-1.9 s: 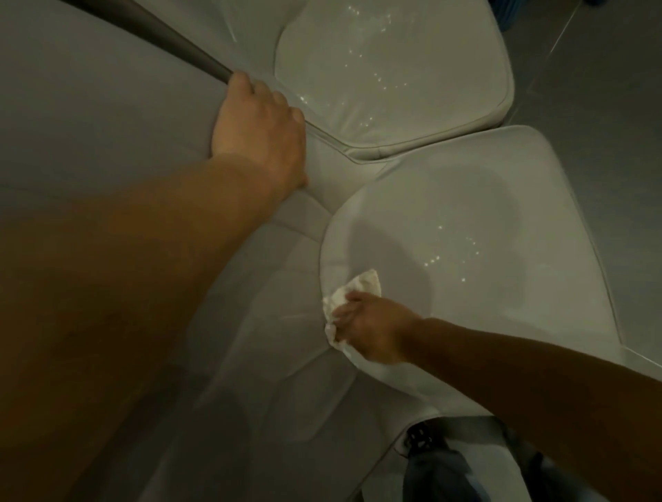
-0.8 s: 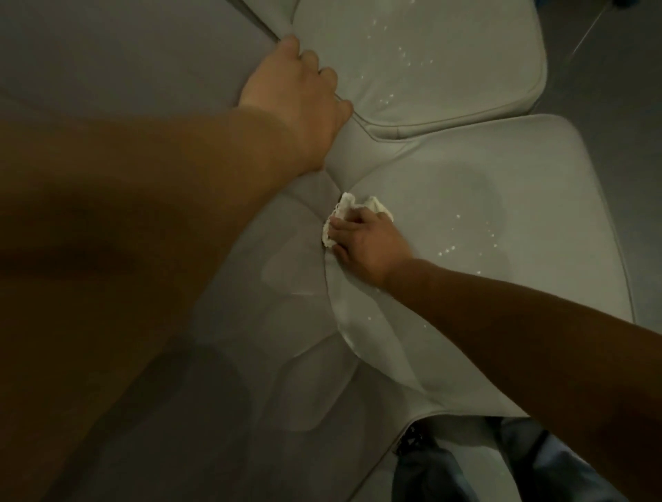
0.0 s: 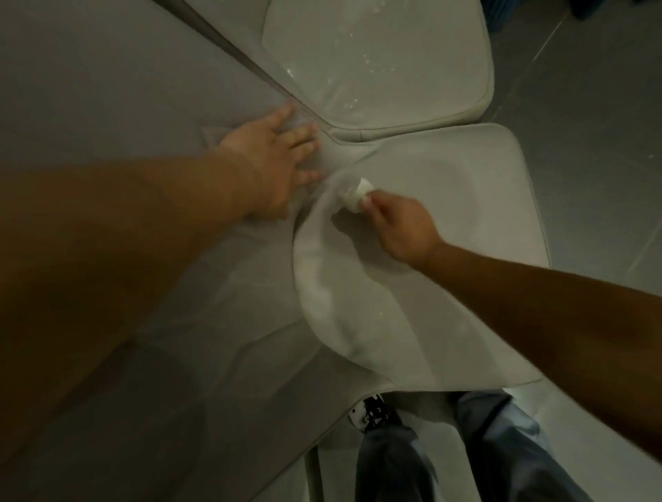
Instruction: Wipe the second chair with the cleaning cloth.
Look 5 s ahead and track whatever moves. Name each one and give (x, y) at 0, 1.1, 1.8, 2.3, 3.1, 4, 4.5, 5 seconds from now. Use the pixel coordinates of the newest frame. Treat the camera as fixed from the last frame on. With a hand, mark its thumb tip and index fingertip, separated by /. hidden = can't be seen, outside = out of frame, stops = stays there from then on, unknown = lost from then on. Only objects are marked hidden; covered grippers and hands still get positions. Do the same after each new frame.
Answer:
white cleaning cloth: (358, 195) (397, 206) (376, 155) (414, 288) (417, 324) (500, 217) (505, 297) (467, 179)
left hand: (294, 209)/(324, 168) (332, 233)/(312, 193) (354, 251)/(334, 215) (342, 249)/(321, 214) (343, 246)/(323, 211) (368, 260)/(362, 221) (381, 257)/(361, 218) (406, 230)/(382, 197)
right hand: (363, 202)/(361, 213) (395, 224)/(399, 189) (385, 161)/(374, 144) (426, 301)/(403, 290) (413, 343)/(395, 319) (500, 230)/(495, 207) (516, 309)/(498, 283) (466, 200)/(459, 181)

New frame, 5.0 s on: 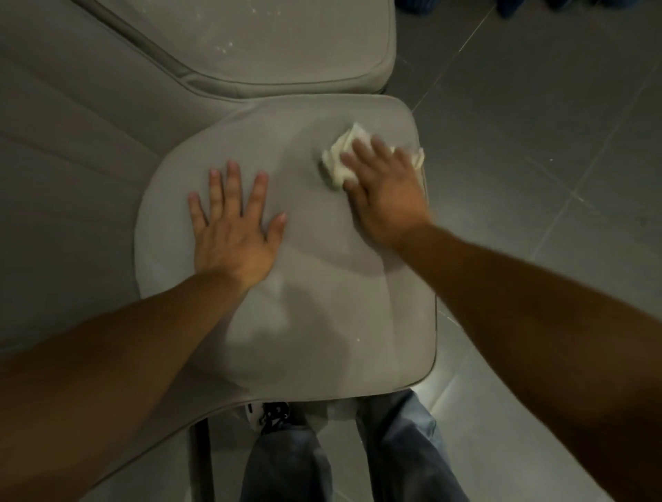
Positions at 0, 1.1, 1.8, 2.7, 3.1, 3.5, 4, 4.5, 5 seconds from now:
white cleaning cloth: (355, 156) (364, 333) (394, 232) (351, 324) (442, 254) (313, 384) (295, 376) (428, 290) (405, 347)
left hand: (281, 212)/(258, 170) (277, 222)/(256, 175) (287, 266)/(270, 224) (292, 272)/(270, 226) (293, 274)/(271, 227) (278, 274)/(275, 227) (265, 269)/(269, 225) (277, 264)/(271, 220) (307, 254)/(297, 205)
right hand: (351, 181)/(349, 158) (362, 364)/(349, 329) (392, 258)/(386, 233) (352, 358)/(334, 326) (448, 274)/(446, 249) (318, 425)/(291, 395) (310, 397)/(274, 387) (447, 304)/(423, 277) (403, 377)/(407, 341)

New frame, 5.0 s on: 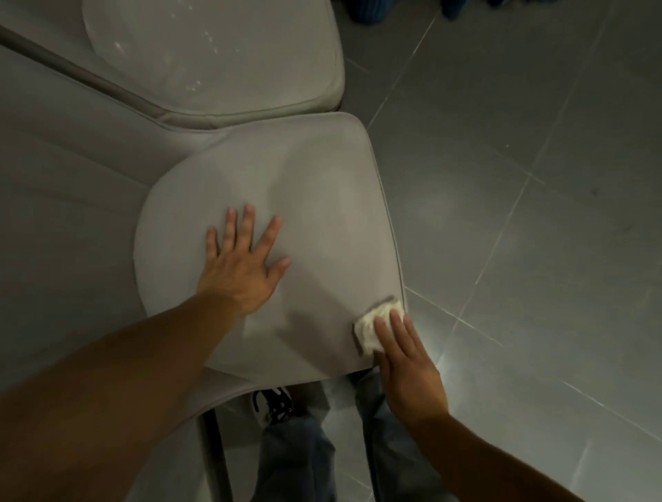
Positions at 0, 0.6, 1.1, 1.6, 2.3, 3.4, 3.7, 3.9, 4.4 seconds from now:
white cleaning cloth: (378, 325) (334, 225) (296, 105) (238, 9) outside (129, 53) outside outside outside
left hand: (284, 256)/(271, 214) (209, 242)/(204, 234) (222, 131)/(204, 94) (231, 104)/(207, 72) (233, 129)/(209, 112) (231, 125)/(195, 103) (222, 123)/(185, 105) (218, 122)/(170, 103) (217, 121)/(175, 173)
right hand: (378, 350)/(379, 320) (340, 227)/(348, 229) (288, 94)/(292, 94) outside/(249, 0) outside (124, 40)/(129, 53) outside (177, 8)/(163, 5) (172, 13)/(163, 10)

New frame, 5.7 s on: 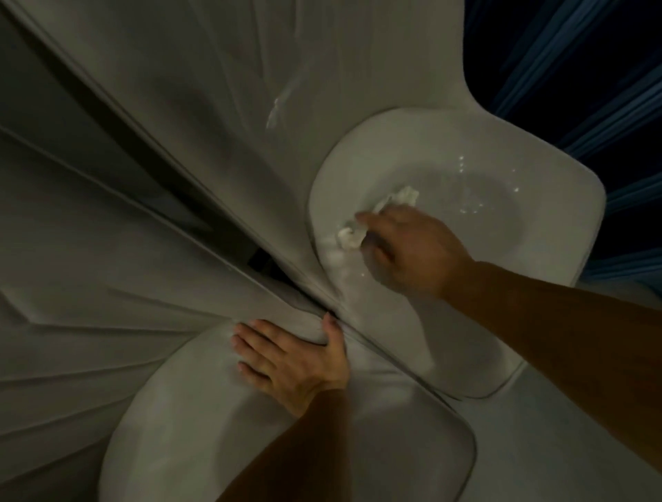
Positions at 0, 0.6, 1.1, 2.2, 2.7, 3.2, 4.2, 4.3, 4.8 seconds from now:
white cleaning cloth: (374, 217) (347, 183) (354, 171) (341, 149) (324, 200) (426, 139) (413, 170) (350, 178) (378, 306)
right hand: (374, 247)/(359, 212) (363, 201)/(367, 186) (339, 185)/(344, 180) (340, 159)/(347, 152) (313, 232)/(300, 219) (432, 136)/(421, 141) (426, 189)/(413, 165) (365, 192)/(353, 173) (398, 327)/(373, 309)

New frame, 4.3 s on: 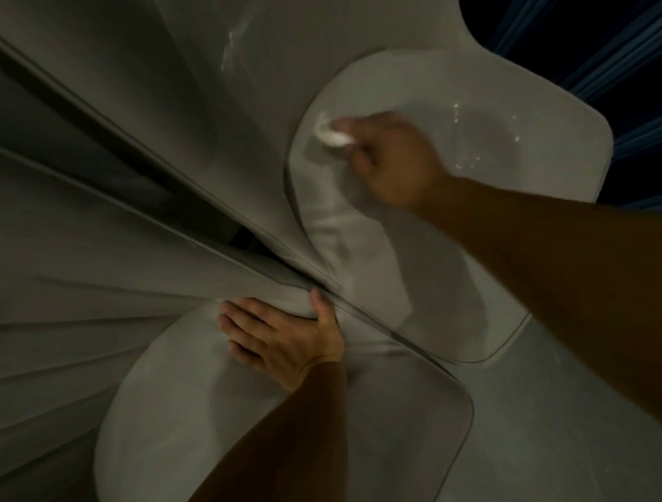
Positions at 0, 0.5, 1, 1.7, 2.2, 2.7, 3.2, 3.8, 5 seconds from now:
white cleaning cloth: (332, 134) (370, 275) (369, 138) (474, 183) (505, 228) (506, 229) (495, 175) (509, 211) (602, 163)
left hand: (309, 291)/(235, 303) (307, 290)/(234, 301) (305, 288)/(238, 304) (306, 286)/(235, 298) (298, 288)/(274, 283) (367, 210)/(354, 189) (387, 210)/(367, 158) (398, 216)/(366, 154) (396, 193)/(364, 143)
right hand: (350, 149)/(335, 127) (392, 296)/(365, 278) (364, 155)/(352, 143) (454, 213)/(461, 187) (488, 251)/(492, 226) (490, 250)/(491, 228) (499, 185)/(497, 161) (511, 244)/(497, 232) (582, 183)/(590, 171)

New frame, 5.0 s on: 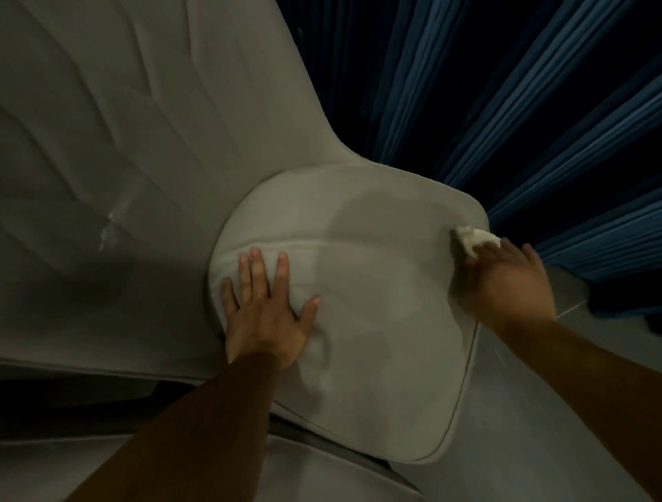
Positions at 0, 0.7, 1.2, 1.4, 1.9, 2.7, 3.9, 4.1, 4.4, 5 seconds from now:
white cleaning cloth: (477, 241) (435, 226) (466, 202) (448, 258) (431, 203) (483, 276) hidden outside outside outside
left hand: (314, 296)/(278, 254) (311, 295)/(277, 251) (314, 295)/(279, 253) (313, 295)/(279, 251) (314, 296)/(279, 254) (314, 330)/(280, 277) unknown
right hand: (466, 261)/(472, 246) (425, 252)/(428, 228) (455, 219)/(458, 205) (434, 280)/(434, 260) (438, 224)/(429, 207) (495, 289)/(482, 300) unknown

